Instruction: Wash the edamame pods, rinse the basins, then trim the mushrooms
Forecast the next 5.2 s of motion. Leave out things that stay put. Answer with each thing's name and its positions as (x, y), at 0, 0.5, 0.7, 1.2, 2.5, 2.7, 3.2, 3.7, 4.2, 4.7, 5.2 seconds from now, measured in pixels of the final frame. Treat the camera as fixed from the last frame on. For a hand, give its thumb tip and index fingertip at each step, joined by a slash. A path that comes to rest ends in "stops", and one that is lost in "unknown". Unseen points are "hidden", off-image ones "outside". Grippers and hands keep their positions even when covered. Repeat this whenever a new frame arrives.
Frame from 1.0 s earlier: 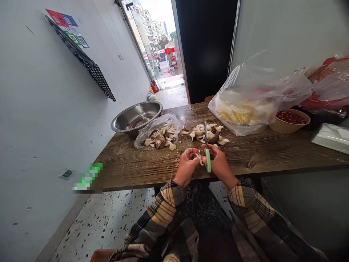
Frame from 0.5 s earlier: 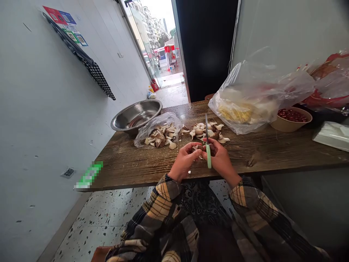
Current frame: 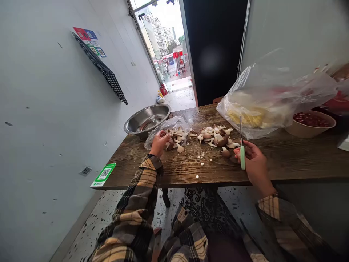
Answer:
green-handled scissors: (242, 146) (243, 149) (243, 150) (242, 151) (237, 152) (238, 152) (237, 152) (237, 152) (237, 152) (237, 153) (236, 156)
clear plastic bag of mushrooms: (169, 135) (169, 135) (169, 135) (169, 135) (169, 135) (169, 135) (169, 135) (169, 122) (170, 130) (167, 132) (169, 130)
left hand: (169, 134)/(167, 131) (178, 155)/(179, 145) (186, 168)/(191, 163) (187, 158)/(191, 153) (174, 141)/(176, 139) (172, 136)/(172, 129) (180, 142)/(180, 144) (166, 118)/(166, 118) (186, 132)/(186, 126) (179, 131)/(181, 125) (184, 129)/(187, 127)
right hand: (234, 150)/(241, 143) (236, 153)/(242, 145) (237, 154)/(242, 145) (236, 155)/(241, 147) (232, 154)/(236, 147) (233, 155)/(237, 147) (233, 154)/(236, 147) (233, 155)/(236, 147) (232, 155)/(235, 146) (231, 156)/(234, 148) (231, 156)/(233, 149)

